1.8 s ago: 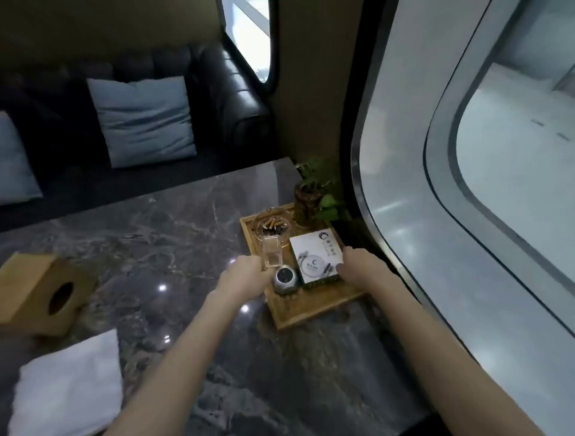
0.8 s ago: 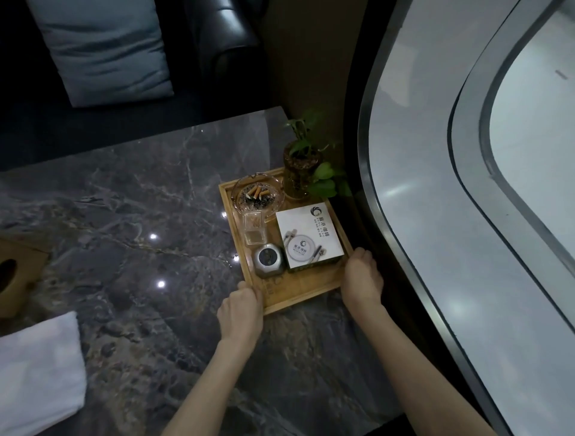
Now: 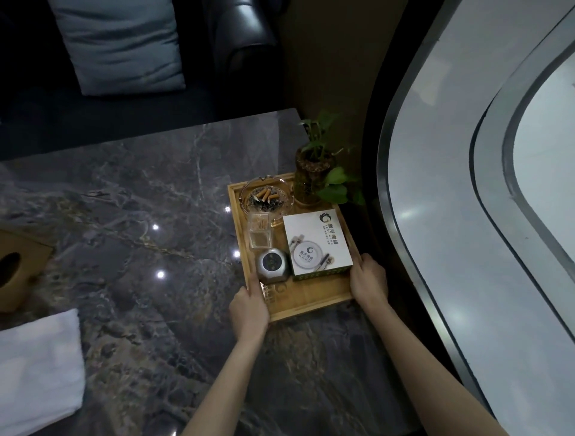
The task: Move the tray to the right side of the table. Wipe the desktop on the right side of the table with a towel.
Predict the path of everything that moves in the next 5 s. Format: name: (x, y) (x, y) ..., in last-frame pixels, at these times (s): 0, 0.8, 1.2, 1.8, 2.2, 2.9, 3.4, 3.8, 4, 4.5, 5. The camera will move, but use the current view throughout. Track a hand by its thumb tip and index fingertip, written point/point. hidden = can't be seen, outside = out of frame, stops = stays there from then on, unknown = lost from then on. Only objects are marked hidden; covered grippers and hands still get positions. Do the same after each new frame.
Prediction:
wooden tray with plant and small items: (294, 245) (229, 256) (167, 284) (150, 298) stops
folded white towel: (35, 370) (35, 370) (35, 370) (35, 370) (35, 370) (35, 370) (35, 370) (35, 370) (35, 370) (32, 374) (3, 383)
left hand: (250, 270)/(263, 291) (175, 292)/(198, 306) (99, 328)/(124, 340) (84, 341)/(111, 348) (90, 348)/(107, 354) (89, 350)/(92, 365) (53, 363)/(59, 391) outside outside (12, 405)/outside outside
right hand: (354, 245)/(350, 264) (300, 253)/(300, 271) (240, 276)/(244, 302) (220, 293)/(224, 320) (218, 304)/(219, 325) (210, 319)/(226, 322) (155, 304)/(171, 315) outside/(18, 333) (25, 340)/(34, 327) (48, 343)/(42, 308) outside

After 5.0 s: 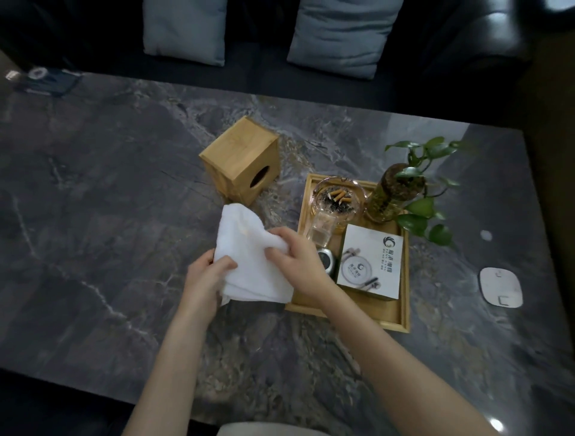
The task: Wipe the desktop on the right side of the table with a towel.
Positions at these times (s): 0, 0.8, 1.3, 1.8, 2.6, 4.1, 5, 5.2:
folded white towel: (250, 256) (501, 284) (539, 301) (551, 206) (513, 199) (502, 239) (462, 277) (384, 279)
left hand: (236, 263)/(240, 253) (531, 280)/(541, 260) (507, 276)/(511, 269) (463, 238)/(442, 215) (458, 241)/(433, 217) (477, 242)/(437, 216) (444, 261)/(442, 255) (358, 280)/(356, 258)
right hand: (269, 247)/(262, 233) (558, 293)/(475, 274) outside/(539, 281) (534, 220)/(533, 205) (477, 205)/(507, 185) (491, 251)/(478, 235) (529, 267)/(488, 258) (432, 253)/(398, 252)

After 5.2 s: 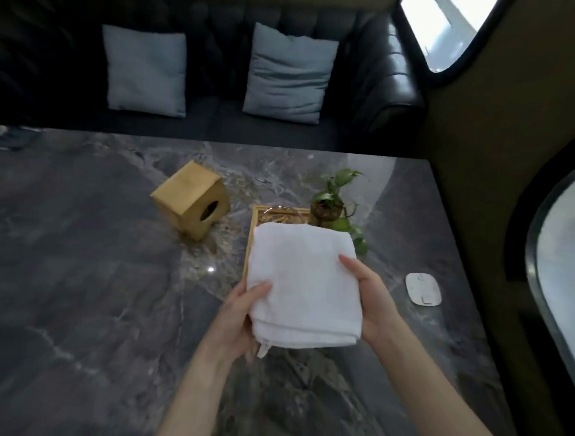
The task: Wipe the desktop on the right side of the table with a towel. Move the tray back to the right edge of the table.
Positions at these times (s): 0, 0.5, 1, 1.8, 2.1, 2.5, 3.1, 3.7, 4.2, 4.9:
wooden tray with plant and small items: (284, 217) (284, 217) (284, 217) (284, 217) (284, 217) (284, 217) (294, 277) (299, 269) (317, 263) (426, 256)
folded white towel: (305, 285) (198, 282) (199, 286) (197, 285) stops
left hand: (279, 287)/(281, 270) (165, 277)/(167, 264) (168, 289)/(152, 270) (187, 281)/(181, 275) (234, 285)/(238, 281) (248, 307)/(239, 300) (241, 299)/(237, 302) (245, 281)/(245, 292) (259, 283)/(256, 294) (341, 270)/(339, 291)
right hand: (332, 257)/(311, 260) (216, 255)/(216, 257) (220, 280)/(226, 275) (209, 289)/(213, 270) (276, 266)/(271, 261) (342, 312)/(349, 305) (344, 312)/(346, 314) (348, 284)/(338, 304) (361, 280)/(353, 306) (451, 280)/(436, 302)

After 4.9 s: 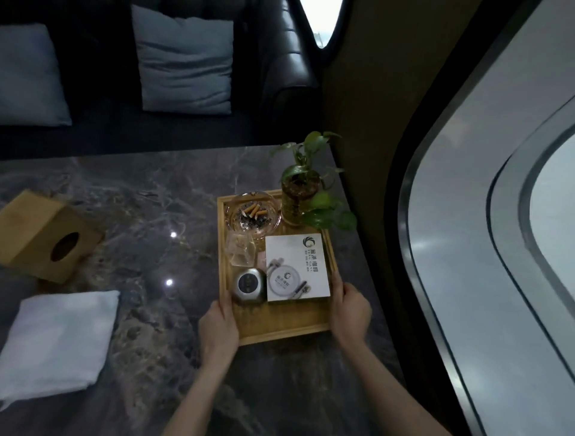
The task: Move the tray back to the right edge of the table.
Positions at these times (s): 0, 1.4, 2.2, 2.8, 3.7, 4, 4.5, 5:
wooden tray with plant and small items: (279, 267) (313, 281) (317, 283) (320, 285) (319, 250) (318, 244) stops
left hand: (223, 287)/(233, 306) (268, 302)/(263, 317) (279, 335)/(270, 319) (302, 374)/(266, 330) (308, 321)/(274, 290) (302, 313)/(273, 283) (296, 299)/(271, 266) (298, 306)/(271, 266)
right hand: (339, 272)/(332, 295) (370, 300)/(374, 310) (385, 337)/(382, 312) (354, 370)/(372, 333) (349, 324)/(369, 291) (348, 316)/(367, 285) (352, 305)/(361, 277) (349, 306)/(362, 278)

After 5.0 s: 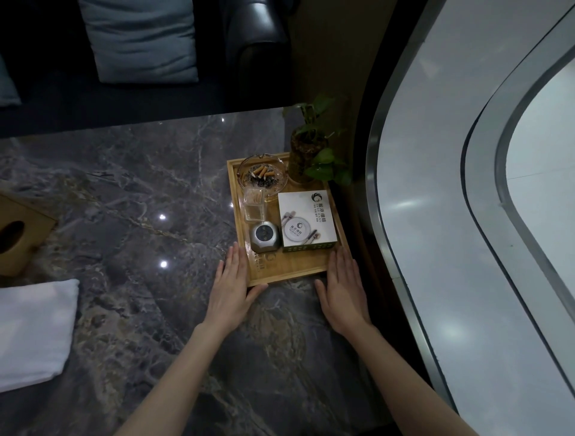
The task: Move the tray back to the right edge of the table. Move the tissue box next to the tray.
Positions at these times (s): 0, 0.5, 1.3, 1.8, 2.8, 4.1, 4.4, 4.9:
wooden tissue box: (21, 234) (21, 234) (21, 234) (21, 234) (22, 226) (178, 226) (247, 264) (302, 315)
left hand: (267, 282)/(238, 243) (273, 278)/(247, 241) (270, 278)/(251, 248) (156, 271)/(162, 274) outside (129, 300)/(78, 230) (218, 344)/(176, 265) (290, 389)/(252, 316)
right hand: (319, 278)/(334, 248) (325, 275)/(341, 247) (307, 275)/(330, 256) (205, 253)/(215, 270) outside/(6, 192) (151, 248)/(190, 222) (242, 296)/(261, 271) (320, 349)/(330, 326)

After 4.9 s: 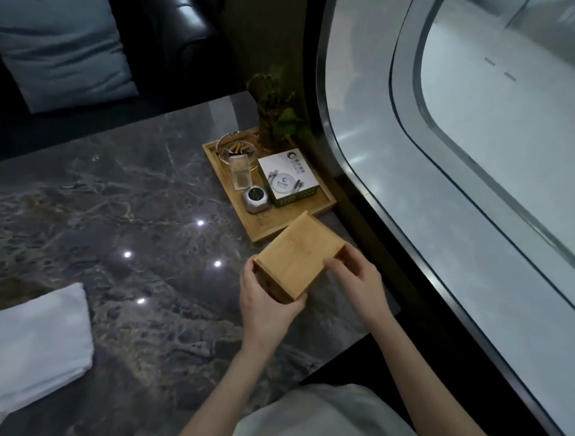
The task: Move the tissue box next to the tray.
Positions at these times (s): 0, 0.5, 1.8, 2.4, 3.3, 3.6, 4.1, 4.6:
wooden tissue box: (300, 257) (312, 268) (297, 283) (296, 285) (303, 277) (310, 265) (321, 245) (329, 232)
left hand: (308, 296)/(261, 252) (321, 304)/(277, 260) (273, 271)/(280, 285) (270, 275)/(275, 296) (281, 303)/(259, 268) (289, 287)/(267, 253) (302, 259)/(282, 229) (310, 242)/(292, 212)
right hand: (323, 257)/(326, 241) (338, 269)/(342, 251) (320, 237)/(309, 238) (312, 240)/(307, 239) (299, 315)/(319, 278) (304, 300)/(325, 268) (315, 276)/(337, 246) (322, 258)/(345, 230)

